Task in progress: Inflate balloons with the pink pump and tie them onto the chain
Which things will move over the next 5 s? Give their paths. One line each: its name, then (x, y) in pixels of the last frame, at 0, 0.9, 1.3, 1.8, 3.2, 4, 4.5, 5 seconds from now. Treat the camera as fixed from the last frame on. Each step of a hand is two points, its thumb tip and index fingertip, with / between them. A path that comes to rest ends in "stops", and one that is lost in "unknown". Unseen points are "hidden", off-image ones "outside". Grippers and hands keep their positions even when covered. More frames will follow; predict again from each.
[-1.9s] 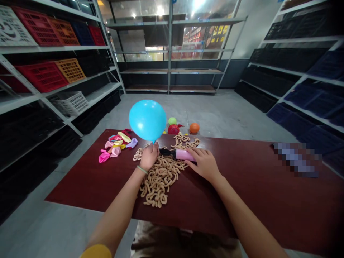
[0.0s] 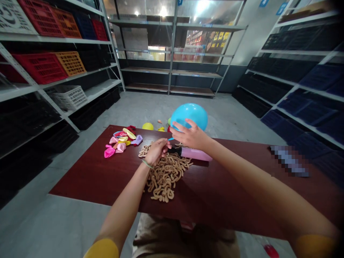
blue balloon: (189, 120) (176, 127) (167, 122) (174, 128) (167, 116) (159, 115) (170, 127) (179, 130)
short tan cord: hidden hidden (179, 145) (172, 115) (164, 134) (161, 132) (168, 131) (181, 129)
left hand: (169, 139)/(169, 144) (167, 139)/(166, 141) (167, 139)/(166, 141) (168, 140)/(168, 142) (155, 135)/(155, 138) (153, 133)/(152, 136) (159, 137)/(157, 138) (173, 140)/(176, 140)
right hand: (179, 137)/(170, 138) (173, 165)/(172, 165) (183, 140)/(184, 142) (168, 94)/(171, 98) (173, 134)/(173, 135) (170, 128)/(170, 130) (177, 126)/(176, 128) (188, 121)/(186, 123)

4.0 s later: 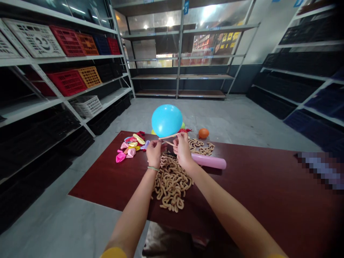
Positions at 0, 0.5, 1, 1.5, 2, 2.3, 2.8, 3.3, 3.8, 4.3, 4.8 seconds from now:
blue balloon: (167, 121) (179, 133) (187, 136) (197, 133) (197, 135) (204, 137) (205, 137) (201, 138) (198, 136) (197, 137) (194, 136)
short tan cord: (169, 138) (177, 137) (189, 135) (198, 133) (193, 138) (193, 140) (188, 137) (186, 136) (185, 134) (185, 135) (181, 131)
left hand: (161, 139)/(160, 142) (167, 142)/(166, 144) (181, 146)/(185, 146) (194, 145)/(192, 146) (190, 137)/(188, 146) (197, 147)/(190, 151) (192, 138)/(193, 147) (189, 133)/(188, 140) (191, 136)/(188, 137) (194, 139)/(190, 139) (188, 132)/(186, 135)
right hand: (179, 134)/(179, 135) (185, 132)/(184, 134) (197, 126)/(194, 128) (206, 124)/(203, 126) (203, 127)/(205, 123) (196, 130)/(192, 127) (194, 136)/(188, 136) (197, 133)/(195, 137) (200, 129)/(195, 129) (192, 135)/(191, 136) (189, 136)/(188, 137)

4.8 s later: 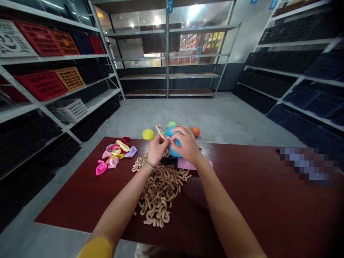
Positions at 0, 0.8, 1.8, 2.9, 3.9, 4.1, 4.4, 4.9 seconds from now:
blue balloon: (177, 140) (166, 129) (174, 137) (179, 114) (192, 131) (194, 135) (198, 140) (198, 140)
short tan cord: (163, 136) (163, 136) (168, 136) (169, 124) hidden hidden hidden hidden
left hand: (171, 138)/(169, 141) (169, 138)/(169, 137) (167, 135)/(168, 138) (174, 140)/(172, 128) (132, 157)/(133, 154) (125, 158)/(129, 151) (130, 158)/(130, 156) (133, 154)/(136, 155)
right hand: (172, 141)/(171, 142) (170, 138)/(170, 140) (179, 135)/(179, 139) (185, 131)/(182, 126) (150, 163)/(146, 162) (144, 163)/(138, 163) (144, 167)/(139, 166) (155, 162)/(148, 163)

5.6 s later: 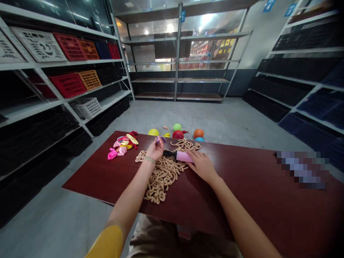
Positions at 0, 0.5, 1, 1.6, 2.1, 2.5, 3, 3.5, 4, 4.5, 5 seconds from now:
lavender balloon: (159, 141) (153, 143) (151, 141) (152, 141) (154, 141) (155, 141) (157, 140) (153, 144) (151, 143) (149, 143) (153, 140)
left hand: (156, 138)/(158, 136) (152, 141)/(153, 137) (155, 140)/(156, 136) (157, 138)/(158, 135) (160, 139)/(161, 136) (162, 139)/(163, 137) (160, 138)/(165, 139) (158, 139)/(163, 142) (154, 139)/(160, 137) (154, 139)/(161, 142) (156, 136)/(162, 140)
right hand: (188, 162)/(187, 151) (192, 159)/(193, 150) (191, 161)/(192, 151) (190, 162)/(191, 152) (190, 161)/(191, 152) (190, 162)/(191, 152) (187, 163)/(188, 154) (184, 164)/(185, 154) stops

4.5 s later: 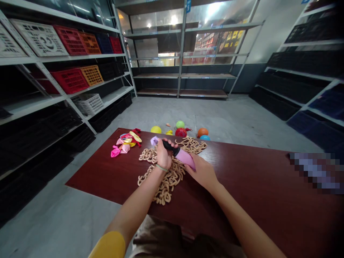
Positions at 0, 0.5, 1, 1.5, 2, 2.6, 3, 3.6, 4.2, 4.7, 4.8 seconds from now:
pink hand pump: (182, 156) (184, 156) (186, 156) (188, 157) (188, 154) (187, 156) (189, 157) (189, 154) (186, 154) stops
lavender balloon: (154, 141) (158, 139) (143, 119) (157, 126) (135, 117) (138, 118) (156, 126) (149, 118) (135, 110) (147, 123) (138, 112)
left hand: (159, 137)/(166, 140) (162, 134)/(167, 138) (156, 125)/(159, 129) (172, 134)/(174, 140) (153, 119)/(157, 125) (154, 124)/(155, 129) (171, 136)/(172, 141) (164, 128)/(165, 133) (151, 117)/(150, 123) (161, 128)/(162, 133) (153, 122)/(153, 127)

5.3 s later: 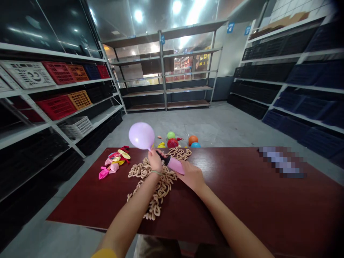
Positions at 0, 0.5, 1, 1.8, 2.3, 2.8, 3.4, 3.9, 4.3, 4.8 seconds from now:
lavender balloon: (141, 135) (121, 139) (119, 138) (114, 136) (141, 136) (116, 137) (120, 138) (142, 136) (120, 140) (124, 136)
left hand: (155, 145)/(158, 151) (139, 139)/(141, 143) (140, 145)/(141, 148) (138, 143)/(138, 145) (156, 146)/(159, 151) (139, 142)/(141, 144) (142, 142)/(144, 145) (156, 146)/(157, 150) (139, 143)/(141, 146) (142, 141)/(145, 145)

